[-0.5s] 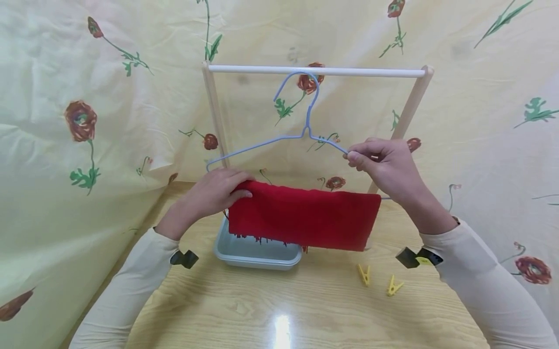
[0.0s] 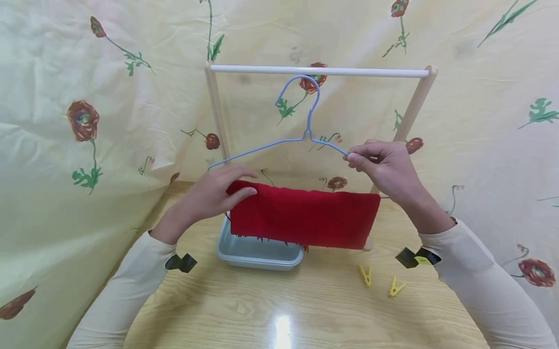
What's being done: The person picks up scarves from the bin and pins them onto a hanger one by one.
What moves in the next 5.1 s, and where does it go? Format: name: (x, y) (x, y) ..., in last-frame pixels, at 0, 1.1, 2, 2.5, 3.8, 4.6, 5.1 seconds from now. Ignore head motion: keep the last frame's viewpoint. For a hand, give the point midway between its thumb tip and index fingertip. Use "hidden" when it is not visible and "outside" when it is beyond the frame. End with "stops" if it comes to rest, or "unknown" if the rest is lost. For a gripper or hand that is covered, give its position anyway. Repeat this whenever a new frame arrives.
blue wire hanger: (308, 133) (300, 140) (300, 139) (299, 136) (297, 131) (290, 125) (289, 125)
red fringed scarf: (303, 216) (298, 219) (295, 219) (294, 217) (289, 214) (285, 211) (284, 210)
left hand: (264, 186) (271, 158) (277, 158) (275, 153) (273, 146) (265, 141) (264, 141)
right hand: (356, 158) (348, 163) (348, 162) (346, 162) (383, 159) (412, 207) (403, 248)

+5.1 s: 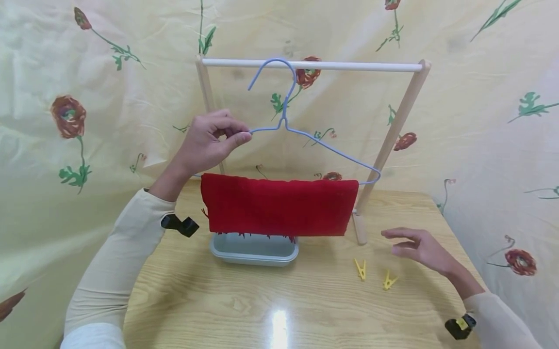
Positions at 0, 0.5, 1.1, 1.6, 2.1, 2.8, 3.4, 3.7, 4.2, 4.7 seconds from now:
blue wire hanger: (284, 121) (285, 124) (287, 127) (288, 127) (287, 128) (288, 129) (289, 129) (288, 129) (290, 130) (293, 132)
yellow clothespin: (389, 281) (389, 281) (389, 281) (389, 279) (388, 260) (383, 228) (375, 205) (365, 196) (335, 184) (293, 179)
left hand: (259, 137) (260, 140) (263, 141) (263, 142) (263, 142) (263, 144) (264, 144) (265, 144) (267, 145) (270, 148)
right hand: (396, 241) (398, 269) (398, 279) (399, 279) (401, 259) (399, 227) (394, 206) (382, 195) (349, 183) (306, 177)

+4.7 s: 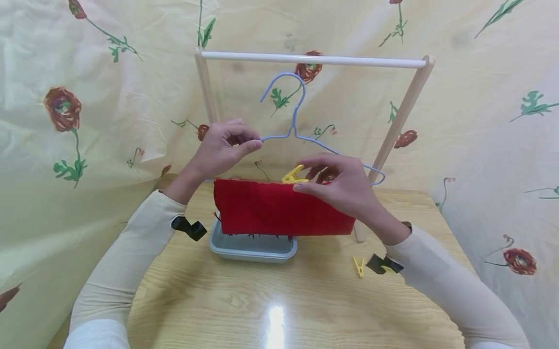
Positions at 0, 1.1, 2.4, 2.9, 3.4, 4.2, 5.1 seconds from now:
yellow clothespin: (294, 176) (243, 173) (225, 181) (221, 178) (218, 179) (213, 176) (209, 175)
right hand: (307, 175) (251, 170) (230, 168) (229, 178) (228, 179) (269, 186) (355, 218)

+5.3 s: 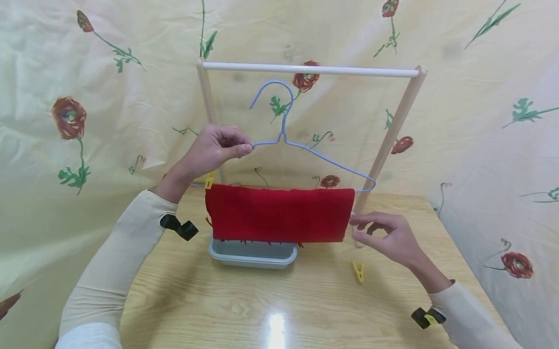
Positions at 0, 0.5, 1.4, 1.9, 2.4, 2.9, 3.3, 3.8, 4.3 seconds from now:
yellow clothespin: (359, 272) (359, 272) (359, 272) (359, 273) (362, 263) (368, 245) (378, 217) (381, 193) (371, 181)
right hand: (363, 230) (370, 242) (367, 262) (367, 269) (375, 261) (381, 245) (393, 217) (397, 192) (386, 183)

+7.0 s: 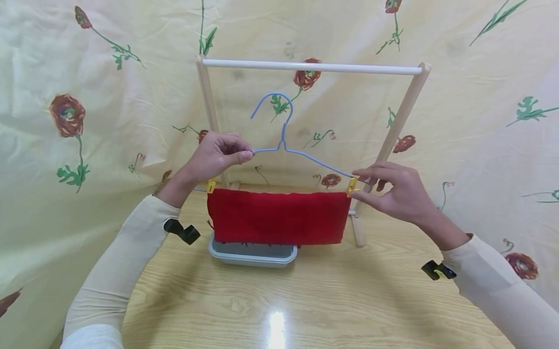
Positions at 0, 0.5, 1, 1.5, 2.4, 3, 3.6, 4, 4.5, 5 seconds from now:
blue wire hanger: (283, 143) (281, 144) (282, 145) (281, 146) (286, 146) (293, 146) (300, 144) (310, 138) (318, 136) (334, 131)
red fringed scarf: (279, 217) (278, 217) (278, 218) (278, 218) (281, 219) (288, 218) (295, 218) (300, 215) (304, 213) (315, 212)
yellow clothespin: (211, 186) (210, 187) (211, 188) (211, 188) (215, 187) (222, 188) (229, 180) (235, 172) (240, 168) (251, 163)
yellow clothespin: (352, 186) (351, 188) (351, 189) (349, 191) (354, 195) (361, 195) (368, 196) (375, 197) (381, 199) (397, 198)
left hand: (260, 156) (259, 158) (259, 158) (260, 158) (263, 159) (272, 161) (260, 150) (233, 143) (223, 150) (226, 150)
right hand: (364, 187) (371, 177) (348, 165) (325, 164) (324, 168) (330, 165) (338, 162) (346, 159) (355, 158) (369, 156)

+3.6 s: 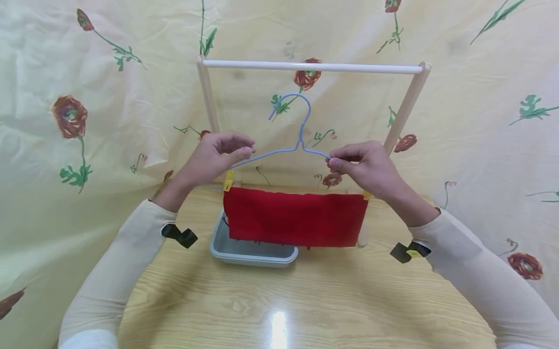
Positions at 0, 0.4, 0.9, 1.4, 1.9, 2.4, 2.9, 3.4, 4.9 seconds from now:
blue wire hanger: (300, 143) (310, 138) (318, 136) (334, 131) (350, 123) (363, 116) (371, 101) (370, 91) (345, 101)
red fringed scarf: (295, 218) (300, 215) (304, 213) (315, 211) (327, 209) (337, 204) (345, 195) (343, 183) (328, 179)
yellow clothespin: (229, 180) (235, 172) (240, 168) (251, 164) (262, 156) (272, 150) (281, 135) (287, 122) (282, 122)
yellow clothespin: (368, 196) (375, 197) (382, 198) (397, 198) (414, 196) (429, 194) (436, 183) (428, 175) (392, 174)
left hand: (260, 150) (233, 143) (224, 151) (227, 151) (231, 150) (231, 152) stops
right hand: (338, 162) (346, 159) (355, 158) (369, 156) (387, 150) (399, 142) (406, 129) (401, 123) (373, 126)

